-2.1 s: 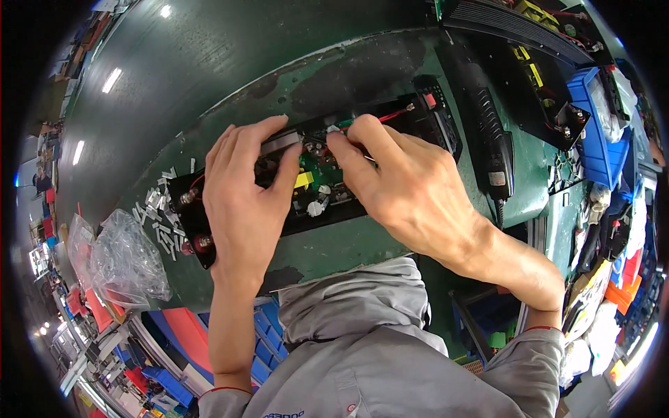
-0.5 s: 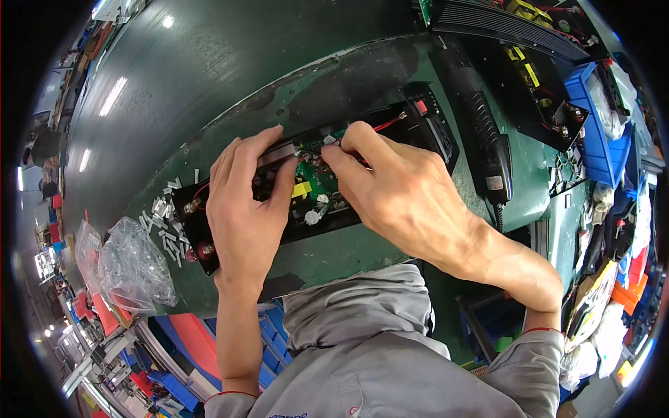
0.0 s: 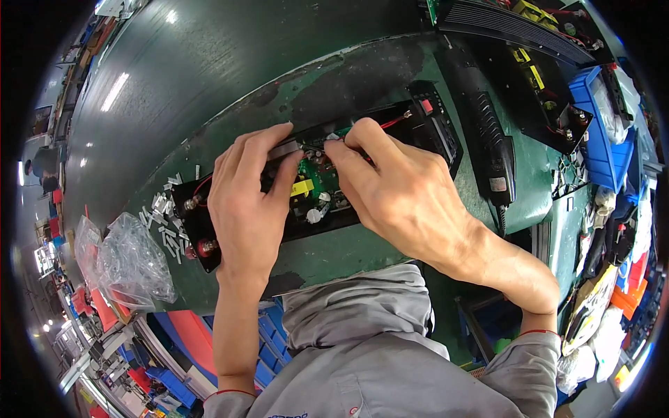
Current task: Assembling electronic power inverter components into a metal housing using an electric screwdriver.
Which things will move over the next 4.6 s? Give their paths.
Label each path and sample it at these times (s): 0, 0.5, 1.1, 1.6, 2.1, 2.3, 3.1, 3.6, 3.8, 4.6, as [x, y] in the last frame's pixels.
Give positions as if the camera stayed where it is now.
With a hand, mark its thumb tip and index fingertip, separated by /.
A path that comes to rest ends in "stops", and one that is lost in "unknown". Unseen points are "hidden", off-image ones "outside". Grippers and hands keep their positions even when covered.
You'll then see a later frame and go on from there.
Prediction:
metal tweezers: [364, 159] [364, 155] [364, 155] [363, 154] hidden hidden hidden [353, 153] [342, 155] [565, 209]
left hand: [292, 159]/[283, 131] [287, 159]/[284, 127] [292, 160]/[287, 130] [284, 159]/[283, 127] [285, 162]/[281, 126] [283, 159]/[279, 125] [287, 161]/[282, 127] [285, 160]/[280, 125] [280, 167]/[260, 119] [203, 75]/[186, 44]
right hand: [349, 172]/[336, 145] [352, 176]/[339, 149] [353, 176]/[337, 147] [355, 176]/[342, 147] [353, 170]/[338, 146] [355, 171]/[340, 145] [353, 171]/[336, 145] [358, 170]/[345, 145] [368, 175]/[351, 151] [556, 224]/[560, 211]

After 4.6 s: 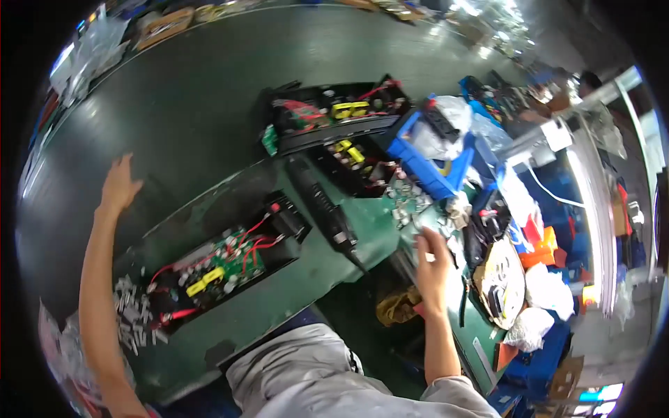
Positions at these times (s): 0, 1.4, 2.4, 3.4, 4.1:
metal tweezers: [420, 228] [141, 242] [92, 234] hidden hidden
glue tube with white nozzle: hidden [456, 241] [447, 234] [245, 249] [241, 252]
left hand: [138, 186]/[125, 154] [115, 247]/[120, 248] [94, 229]/[102, 220] [113, 224]/[113, 222] [114, 223]/[113, 220]
right hand: [417, 241]/[418, 231] [454, 252]/[460, 246] [449, 238]/[443, 235] [242, 251]/[244, 240] [242, 255]/[241, 243]

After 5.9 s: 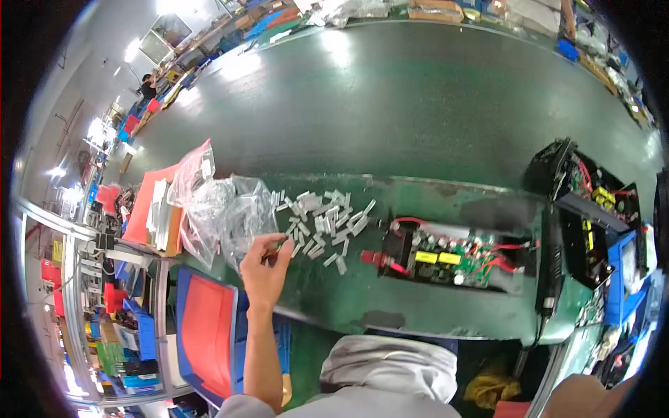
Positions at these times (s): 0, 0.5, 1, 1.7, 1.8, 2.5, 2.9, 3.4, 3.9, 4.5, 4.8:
metal tweezers: [274, 247] [268, 264] [241, 240] [260, 233] [261, 233] [280, 226] [420, 312] [382, 293] [412, 283] stops
left hand: [287, 240]/[280, 235] [279, 259]/[271, 252] [241, 239]/[236, 232] [298, 232]/[291, 228] [292, 234]/[285, 231] [275, 227]/[272, 223] [414, 316]/[425, 287] [400, 285]/[420, 276] [423, 292]/[423, 266] [421, 294]/[424, 279] [421, 293]/[421, 278]

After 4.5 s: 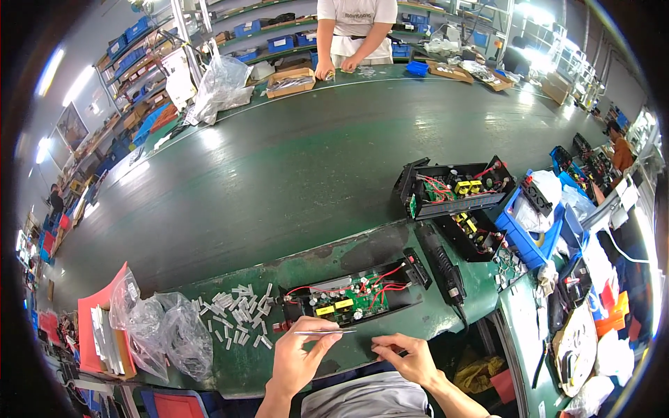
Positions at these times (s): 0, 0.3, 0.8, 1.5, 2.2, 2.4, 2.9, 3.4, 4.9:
metal tweezers: [324, 332] [323, 331] [331, 329] [336, 320] [337, 332] [346, 332] [342, 329] [256, 349] [218, 339]
black electric screwdriver: [446, 268] [446, 268] [446, 268] [446, 268] [446, 268] [446, 268] [450, 324] [448, 281] [453, 288]
small metal clip: hidden hidden [377, 337] [384, 324] [367, 313] [370, 311] [369, 309] [291, 329] hidden
left hand: [332, 337]/[328, 326] [331, 336]/[326, 326] [341, 336]/[334, 324] [344, 326]/[338, 315] [346, 330]/[343, 321] [353, 330]/[351, 320] [347, 325]/[348, 317] [256, 346]/[244, 344] [227, 336]/[223, 331]
right hand: [374, 352]/[371, 340] [375, 352]/[372, 342] [379, 343]/[377, 330] [389, 327]/[383, 316] [453, 310]/[456, 301] [456, 301]/[466, 281] [441, 364]/[459, 340] [459, 319]/[464, 300] [367, 340]/[367, 315]

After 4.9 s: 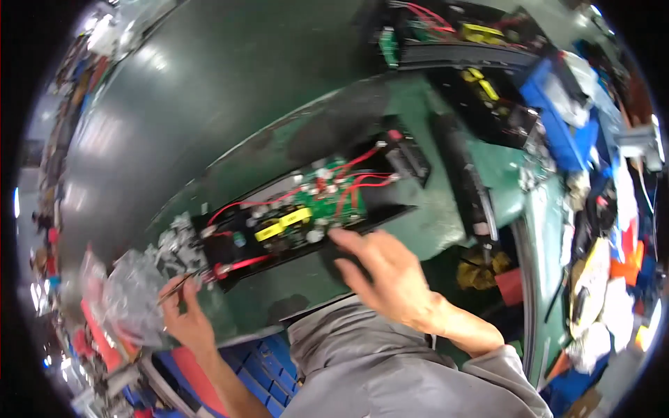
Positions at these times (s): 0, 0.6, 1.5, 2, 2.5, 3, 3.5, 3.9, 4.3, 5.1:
open black inverter housing with circuit board: [303, 214] [303, 214] [219, 166] [164, 82] [96, 154] stops
open black inverter housing with circuit board: [468, 38] [468, 38] [468, 38] [468, 38] [479, 41] [476, 57] [313, 197] [368, 211] [360, 202] [329, 200]
metal tweezers: [178, 287] [161, 240] [187, 62] [216, 5] [444, 17] [397, 35] [264, 226] [303, 235] [315, 228] [289, 295]
left hand: [185, 281]/[181, 275] [152, 255]/[156, 241] [159, 166]/[156, 169] [211, 11]/[202, 22] [439, 26]/[414, 19] [389, 40]/[355, 48] [269, 225]/[258, 239] [307, 234]/[310, 209] [314, 230]/[310, 208] [298, 258]/[287, 261]
right hand: [347, 263]/[340, 231] [414, 244]/[422, 233] [395, 245]/[396, 240] [393, 233]/[401, 226] [391, 227]/[398, 219] [391, 227]/[395, 220] [393, 228]/[398, 219] [460, 240]/[453, 232] [441, 284]/[427, 272] [426, 184]/[444, 152]

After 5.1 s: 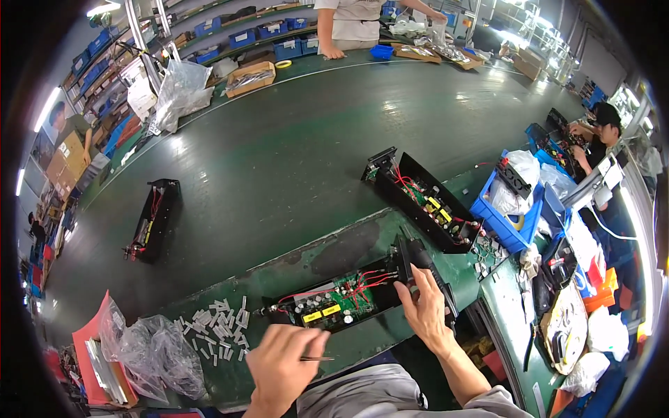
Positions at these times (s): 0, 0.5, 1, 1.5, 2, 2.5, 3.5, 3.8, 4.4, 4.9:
open black inverter housing with circuit board: [334, 301] [343, 302] [338, 304] [341, 309] [338, 308] [338, 316] [375, 279] [365, 275] [355, 278] [354, 280]
metal tweezers: [311, 358] [270, 322] [257, 326] [281, 329] [282, 330] [278, 345] [187, 364] [170, 366] [175, 354] [177, 351]
left hand: [317, 335]/[311, 336] [280, 319]/[277, 324] [272, 319]/[274, 320] [282, 327]/[269, 316] [274, 330]/[264, 314] [266, 331]/[259, 316] [208, 365]/[204, 362] [171, 365]/[165, 362] [177, 356]/[174, 355] [179, 355]/[175, 352]
right hand: [396, 287]/[407, 265] [410, 288]/[414, 270] [405, 293]/[410, 275] [404, 298]/[406, 284] [404, 295]/[406, 284] [410, 298]/[419, 279] [425, 287]/[436, 271] [414, 286]/[424, 267] [410, 291]/[422, 273] [409, 294]/[417, 275]

